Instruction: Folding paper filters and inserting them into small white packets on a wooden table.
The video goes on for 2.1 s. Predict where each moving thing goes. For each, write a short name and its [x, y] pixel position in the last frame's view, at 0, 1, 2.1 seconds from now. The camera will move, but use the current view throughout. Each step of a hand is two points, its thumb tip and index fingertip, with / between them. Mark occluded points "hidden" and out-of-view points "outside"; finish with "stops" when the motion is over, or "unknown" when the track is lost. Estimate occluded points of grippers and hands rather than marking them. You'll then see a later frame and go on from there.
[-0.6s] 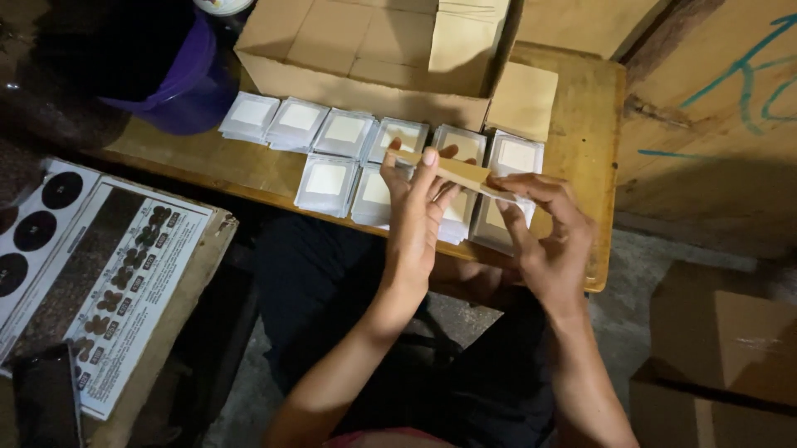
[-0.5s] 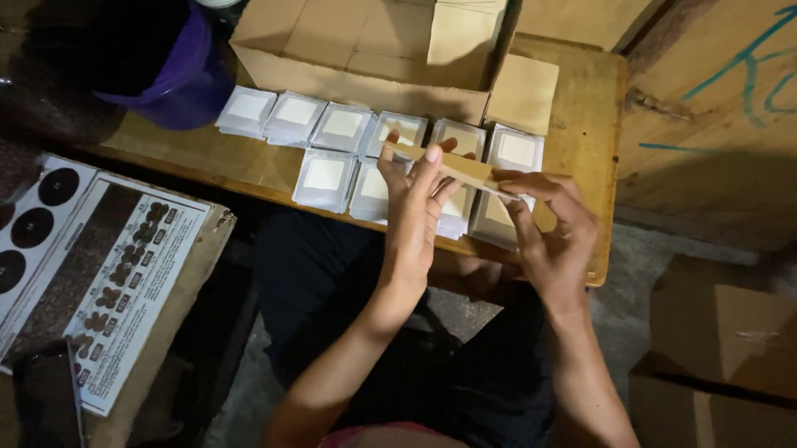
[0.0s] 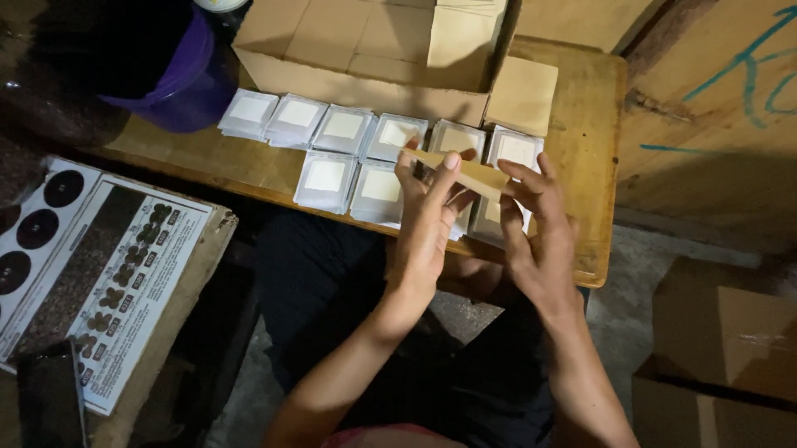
tan kraft paper packet: [462, 173] [505, 204] [514, 141]
left hand: [454, 152]/[413, 139] [494, 186]/[487, 173] [473, 150]/[472, 137]
right hand: [510, 202]/[507, 173] [509, 180]/[517, 177] [583, 81]/[545, 96]

